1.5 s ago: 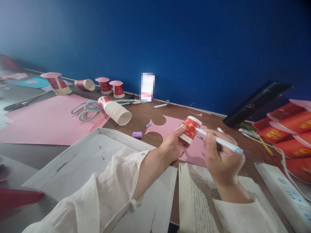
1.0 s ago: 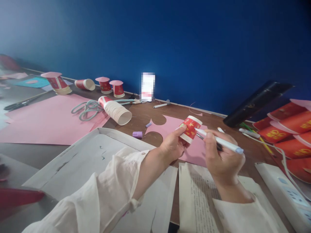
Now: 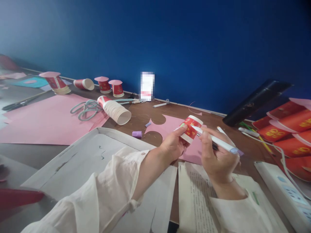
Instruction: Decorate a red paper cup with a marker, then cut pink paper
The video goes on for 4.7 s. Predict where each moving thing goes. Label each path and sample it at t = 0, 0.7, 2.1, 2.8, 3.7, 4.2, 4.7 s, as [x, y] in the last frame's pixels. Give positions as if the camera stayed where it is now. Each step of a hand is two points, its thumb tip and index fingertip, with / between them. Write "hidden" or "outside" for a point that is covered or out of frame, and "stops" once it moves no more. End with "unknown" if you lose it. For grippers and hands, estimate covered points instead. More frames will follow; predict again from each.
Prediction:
white marker with light blue end: [214, 139] [215, 140] [217, 139] [218, 140] [222, 138] [220, 137] [219, 138]
right hand: [204, 134]/[200, 129] [205, 134]/[201, 130] [207, 134]/[203, 131] [208, 135]/[203, 131] [211, 133]/[208, 126] [211, 132]/[207, 127] [210, 133]/[205, 130]

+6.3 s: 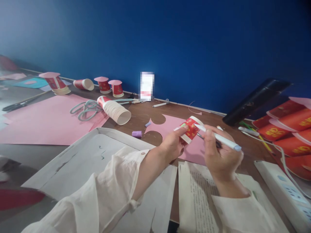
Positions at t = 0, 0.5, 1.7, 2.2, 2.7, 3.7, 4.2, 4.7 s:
red patterned paper cup: [191, 129] [191, 129] [190, 128] [190, 127] [191, 127] [190, 125] [202, 120] [196, 119]
white marker with light blue end: [218, 137] [217, 137] [220, 137] [225, 139] [219, 135] [201, 132] [214, 132] [210, 131]
left hand: [189, 124]/[191, 125] [188, 124]/[190, 125] [185, 123]/[188, 123] [185, 123]/[186, 123] [185, 122]/[188, 123] [182, 118]/[189, 120] [201, 132]/[202, 129] [193, 128]/[196, 127]
right hand: [208, 132]/[204, 128] [208, 132]/[203, 128] [210, 132]/[205, 128] [216, 132]/[210, 127] [212, 128]/[211, 123] [188, 132]/[195, 123] [205, 127]/[200, 124] [204, 126]/[204, 122]

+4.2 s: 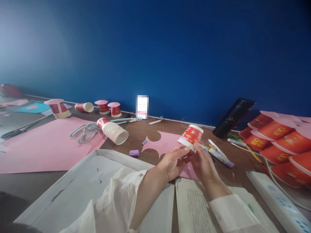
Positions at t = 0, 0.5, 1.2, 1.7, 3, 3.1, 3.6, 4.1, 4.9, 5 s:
red patterned paper cup: [191, 137] [187, 135] [181, 133] [182, 134] stops
white marker with light blue end: [203, 147] [200, 146] [202, 154] [201, 153] [200, 153] [199, 152] [198, 152] [200, 152] [204, 152] [200, 152]
left hand: [190, 148]/[192, 145] [184, 144]/[187, 143] [181, 142]/[182, 142] stops
right hand: [194, 142]/[190, 140] [194, 141]/[195, 137] [194, 151]/[191, 145] [193, 150]/[190, 146] [193, 149]/[190, 145] [192, 150]/[188, 145] [191, 149]/[188, 145] [193, 149]/[190, 145] [196, 148]/[193, 144] [194, 149]/[191, 145]

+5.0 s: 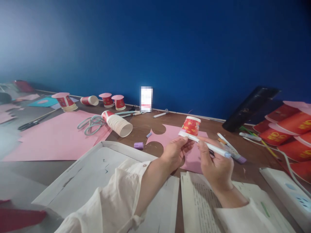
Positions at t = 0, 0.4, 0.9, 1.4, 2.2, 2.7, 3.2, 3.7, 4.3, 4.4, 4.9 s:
red patterned paper cup: [190, 127] [190, 127] [189, 126] [191, 127] [190, 127] [189, 126] [196, 128] [204, 132] [192, 128] stops
white marker with light blue end: [209, 146] [212, 145] [220, 146] [212, 145] [213, 144] [215, 146] [227, 141] [219, 142] [220, 143] [214, 146] [210, 147]
left hand: [188, 136]/[190, 136] [187, 136]/[189, 137] [184, 136]/[188, 135] [185, 136]/[189, 136] [185, 136]/[188, 136] [185, 136]/[188, 136] [186, 136]/[190, 138] [198, 143]/[200, 143] [189, 139]/[193, 139] stops
right hand: [202, 142]/[198, 138] [202, 142]/[198, 138] [210, 141]/[206, 137] [205, 141]/[201, 139] [206, 141]/[202, 138] [207, 142]/[203, 139] [221, 134]/[219, 130] [208, 133]/[208, 132] [216, 142]/[212, 132] [206, 144]/[201, 137] [203, 143]/[199, 141]

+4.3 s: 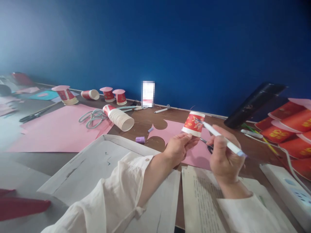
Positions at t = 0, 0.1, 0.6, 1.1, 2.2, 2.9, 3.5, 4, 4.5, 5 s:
red patterned paper cup: [194, 124] [193, 123] [192, 123] [192, 124] [193, 124] [208, 129] [196, 124] [190, 123] stops
white marker with light blue end: [223, 138] [217, 141] [213, 142] [215, 141] [219, 141] [221, 138] [223, 136] [216, 145] stops
left hand: [191, 134]/[195, 134] [191, 134]/[195, 134] [191, 132]/[194, 134] [191, 132]/[194, 134] [189, 132]/[193, 133] [196, 137]/[201, 140] [194, 135]/[198, 135] [192, 132]/[193, 134] stops
right hand: [219, 137]/[215, 127] [209, 139]/[204, 132] [206, 138]/[202, 136] [206, 137]/[202, 136] [209, 137]/[206, 134] [220, 126]/[212, 125] [216, 129]/[220, 127] [205, 140]/[203, 137] [202, 138]/[200, 136] [204, 138]/[201, 135]

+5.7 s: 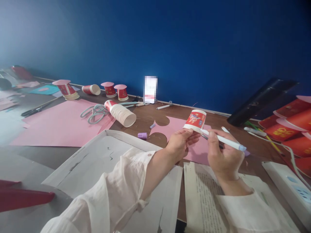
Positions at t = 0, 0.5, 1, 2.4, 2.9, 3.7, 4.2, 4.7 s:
red patterned paper cup: [195, 120] [196, 120] [196, 121] [209, 127] [197, 120] [194, 119] [194, 120] [197, 119]
white marker with light blue end: [223, 139] [222, 139] [224, 140] hidden [235, 136] [221, 142] [222, 142] [225, 140]
left hand: [193, 129]/[197, 130] [194, 129]/[197, 130] [192, 129]/[196, 130] [207, 138]/[210, 139] [196, 131]/[200, 130] [193, 129]/[196, 129] [192, 129]/[196, 129] [187, 128]/[192, 128]
right hand: [212, 133]/[208, 132] [211, 133]/[207, 133] [212, 133]/[209, 132] [218, 126]/[209, 126] [227, 131]/[226, 122] [210, 134]/[207, 134] [212, 134]/[209, 133] [214, 136]/[210, 132]

